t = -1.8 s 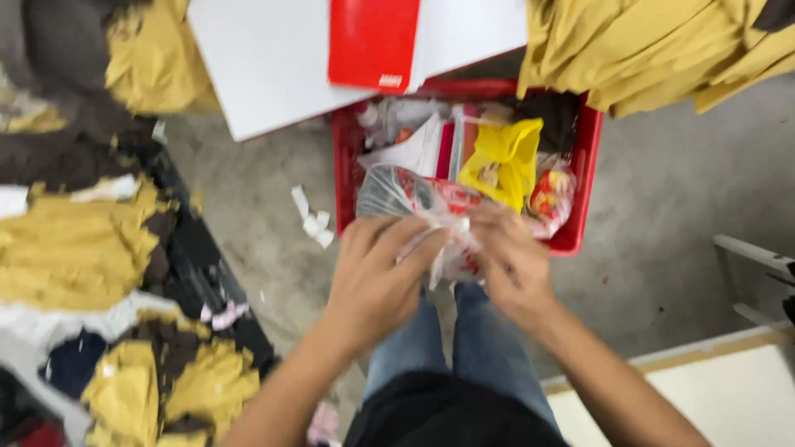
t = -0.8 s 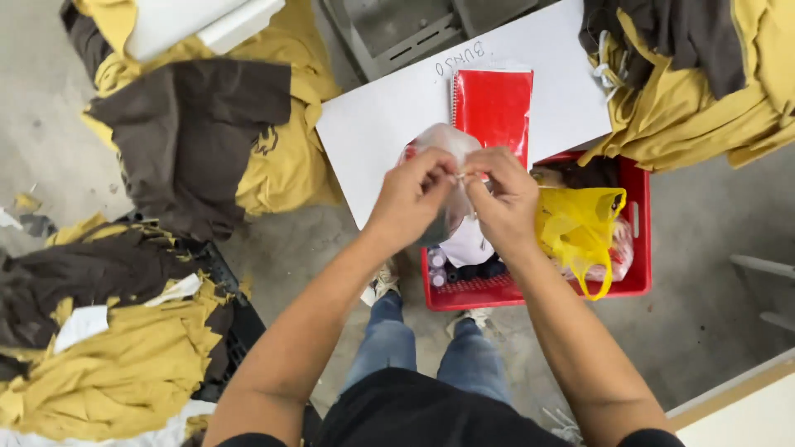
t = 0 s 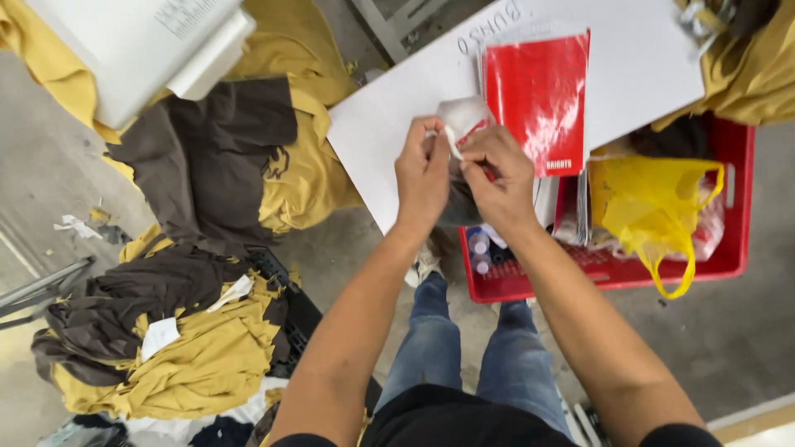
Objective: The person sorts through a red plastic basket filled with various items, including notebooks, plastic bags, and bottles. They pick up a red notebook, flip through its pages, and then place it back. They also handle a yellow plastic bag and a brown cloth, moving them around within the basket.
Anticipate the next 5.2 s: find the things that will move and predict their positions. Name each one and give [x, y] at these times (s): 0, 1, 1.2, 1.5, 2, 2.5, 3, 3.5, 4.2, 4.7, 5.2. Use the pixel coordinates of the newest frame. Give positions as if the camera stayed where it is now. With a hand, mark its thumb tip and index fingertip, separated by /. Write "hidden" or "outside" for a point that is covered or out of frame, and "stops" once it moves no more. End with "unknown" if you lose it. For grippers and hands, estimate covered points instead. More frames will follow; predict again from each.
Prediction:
white plastic bag with red print: [462, 139] [440, 144] [453, 144] [446, 145] [444, 159] [454, 178] [562, 364] [682, 434] outside [633, 443] [621, 397]
black scrunchie: [460, 202] [418, 159] [433, 169] [426, 180] [578, 148] [570, 97] stops
left hand: [441, 136]/[447, 135] [417, 207]/[414, 202] [405, 205]/[402, 209] [434, 238]/[436, 231] [404, 216]/[408, 215] [424, 258]/[430, 245] [442, 390]/[455, 369] outside outside outside [593, 404]/[602, 399]
right hand: [462, 157]/[461, 158] [486, 152]/[480, 146] [528, 158]/[527, 150] [444, 188]/[431, 185] [578, 152]/[575, 139] [480, 235]/[481, 202] [678, 397]/[672, 395] outside outside outside [627, 381]/[619, 378]

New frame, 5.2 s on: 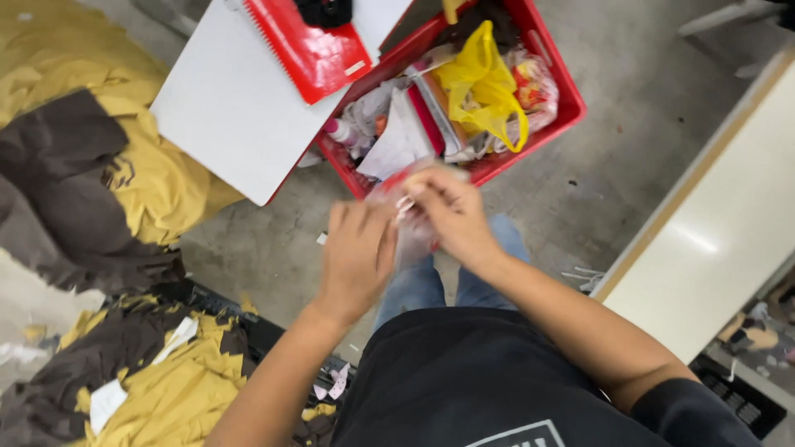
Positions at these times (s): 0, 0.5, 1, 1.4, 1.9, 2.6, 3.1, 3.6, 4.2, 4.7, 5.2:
white plastic bag with red print: [412, 205] [494, 96] [543, 59] [540, 83] [608, 12] [503, 77] [500, 83] [518, 44] [490, 76] [493, 64] [470, 65]
yellow plastic bag: [478, 84] [478, 84] [478, 84] [478, 84] [484, 75] [458, 50] [484, 51] [483, 64] [473, 57] [477, 62] [473, 71]
left hand: [395, 222]/[396, 213] [484, 162]/[489, 148] [535, 117]/[543, 110] [527, 85]/[536, 74] [455, 79]/[460, 68] [450, 48]/[449, 31] [458, 49]/[472, 24] [445, 54]/[472, 19] [441, 59]/[486, 20] [457, 65]/[482, 18] [452, 87]/[463, 44]
right hand: [411, 189]/[404, 191] [504, 142]/[501, 148] [566, 103]/[573, 107] [556, 126]/[549, 119] [681, 52]/[677, 46] [542, 96]/[543, 92] [545, 97]/[539, 95] [561, 59]/[563, 58] [519, 86]/[514, 80] [519, 74]/[517, 71] [505, 89]/[491, 81]

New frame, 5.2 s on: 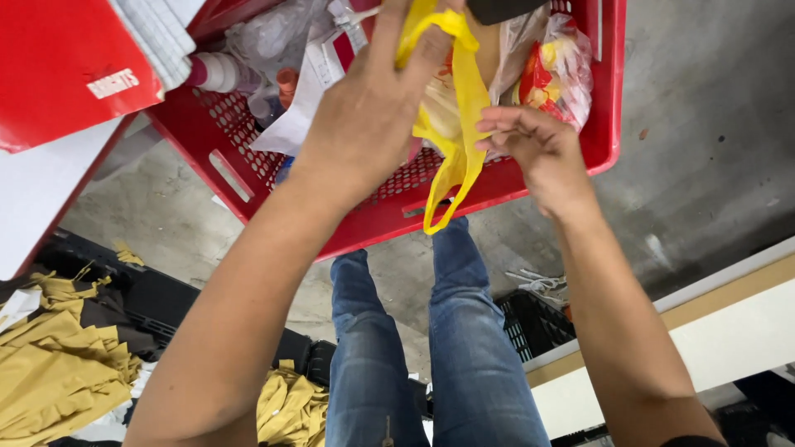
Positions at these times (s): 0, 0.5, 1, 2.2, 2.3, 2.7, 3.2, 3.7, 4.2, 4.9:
white plastic bag with red print: [441, 99] [467, 85] [494, 70] [478, 119] [468, 105] [481, 87] [431, 74] [403, 66] [465, 91] hidden
yellow plastic bag: [450, 99] [468, 80] [525, 92] [499, 110] [501, 110] [499, 79] [459, 104] [473, 92] [478, 71] [478, 70]
left hand: [396, 130]/[435, 49] [402, 104]/[439, 44] [450, 113]/[449, 27] [441, 148]/[487, 75] [416, 130]/[454, 82] [532, 159]/[535, 136] [436, 126]/[453, 121] [412, 114]/[448, 86] [368, 32]/[366, 3] [457, 137]/[477, 141]
right hand: [502, 139]/[481, 118] [431, 107]/[414, 78] [517, 161]/[531, 68] [500, 200]/[533, 122] [500, 206]/[530, 121] [547, 164]/[559, 152] [598, 151]/[599, 154] [603, 143]/[593, 152] [554, 182]/[555, 153] [465, 138]/[448, 134]

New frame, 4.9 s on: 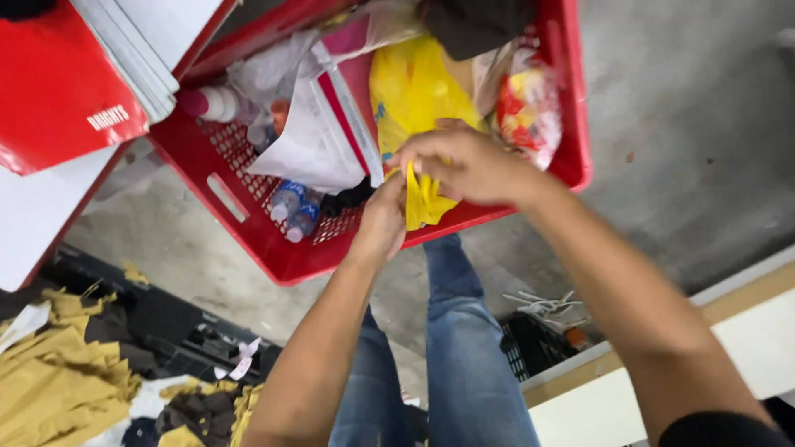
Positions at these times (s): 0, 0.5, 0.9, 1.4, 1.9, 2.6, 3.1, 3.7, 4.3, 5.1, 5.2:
yellow plastic bag: [420, 106] [408, 109] [424, 104] [417, 95] [425, 104] [403, 107] [409, 105] [403, 96] [221, 210] [216, 173] [216, 173]
dark brown cloth: [478, 22] [478, 22] [478, 22] [478, 22] [478, 22] [478, 22] [478, 22] [495, 28] [525, 177] [432, 148] [432, 148]
left hand: [416, 164]/[436, 168] [405, 166]/[407, 165] [398, 165]/[404, 153] [361, 129]/[365, 128] [426, 175]/[432, 158] [412, 152]/[414, 144] [393, 157]/[397, 127] [399, 132]/[413, 117] [205, 262]/[204, 243] [278, 234]/[282, 191] [314, 226]/[322, 198]
right hand: [415, 165]/[398, 162] [422, 137]/[424, 129] [510, 140]/[499, 134] [560, 110]/[552, 110] [454, 244]/[446, 236] [421, 109]/[411, 106] [474, 142]/[473, 147] [482, 24]/[485, 12] [632, 221]/[629, 216] [363, 173]/[355, 155] [372, 162]/[362, 144]

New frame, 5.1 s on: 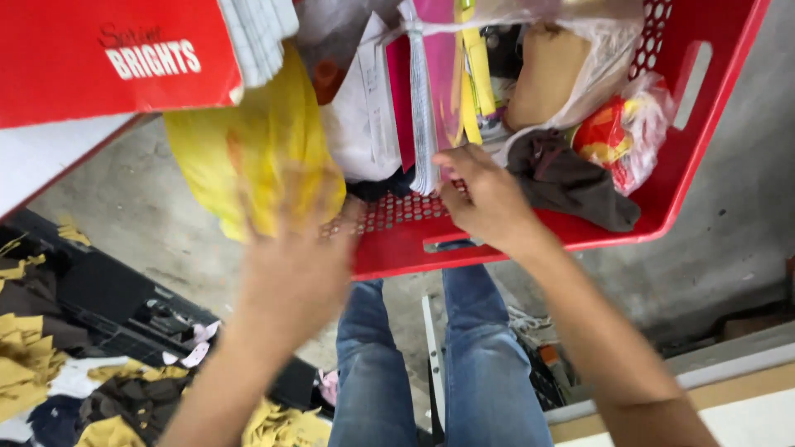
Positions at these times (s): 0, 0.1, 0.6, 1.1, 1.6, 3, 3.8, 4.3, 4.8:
tan cloth: [547, 75] [547, 75] [588, 70] [581, 65] [534, 175] [315, 84] [344, 92] [300, 97] [305, 79]
stack of pink-covered notebooks: [435, 93] [435, 93] [451, 75] [458, 74] [431, 75] [431, 75] [489, 86] [497, 88] [503, 90]
bunch of masking tape rolls: outside outside outside outside outside outside outside [576, 11] [566, 24]
large clear plastic bag: [590, 62] [590, 62] [590, 62] [590, 62] [590, 62] [590, 62] [570, 59] [589, 53] [606, 47]
left hand: [336, 250]/[353, 194] [388, 247]/[402, 211] [468, 141]/[413, 94] [473, 141]/[434, 95] [471, 175]/[431, 116] [356, 129]/[346, 68] [450, 128]/[425, 77] [393, 162]/[395, 138] [404, 152]/[402, 131]
right hand: [444, 182]/[437, 157] [450, 168]/[443, 142] [565, 132]/[574, 108] [567, 118]/[564, 110] [566, 222]/[573, 225] [383, 107]/[359, 64] [537, 103]/[537, 70] unknown

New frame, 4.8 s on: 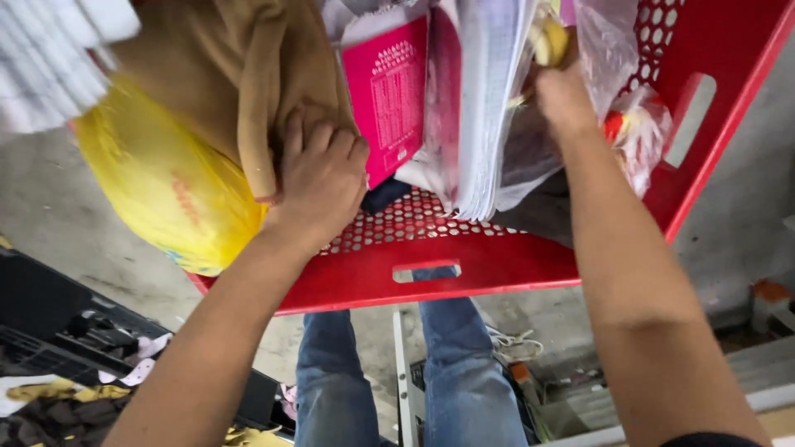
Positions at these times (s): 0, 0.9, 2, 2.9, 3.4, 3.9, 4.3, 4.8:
dark brown cloth: [544, 211] [544, 211] [544, 211] [530, 113] [508, 104] [446, 101] stops
tan cloth: [242, 81] [265, 111] [187, 131] stops
stack of pink-covered notebooks: [478, 106] [392, 130] [390, 115] [358, 123] [340, 120] [326, 119] [307, 117] [309, 117]
bunch of masking tape rolls: [549, 40] [331, 237] [360, 215] stops
large clear plastic bag: [590, 68] [516, 150] [563, 134] [585, 107] [536, 67] stops
small bag with red and yellow contents: [635, 134] [635, 134] [635, 134] [635, 134] [635, 134] [592, 88] [503, 189] [394, 194]
yellow strips: [424, 103] [424, 103] [424, 103] [454, 87] [417, 117] [411, 106] stops
left hand: [362, 172]/[360, 148] [291, 139]/[309, 117] [395, 148]/[317, 118] [349, 158]/[333, 148] [336, 166]/[319, 167] [320, 169]/[301, 158] [300, 167]/[284, 165] [302, 163]/[287, 163]
right hand: [528, 68]/[547, 26] [347, 230]/[345, 190] [639, 89]/[624, 71] [458, 120]/[457, 116] [435, 152]/[443, 121] [658, 92]/[683, 52] [600, 239]/[594, 223] [408, 250]/[382, 224]

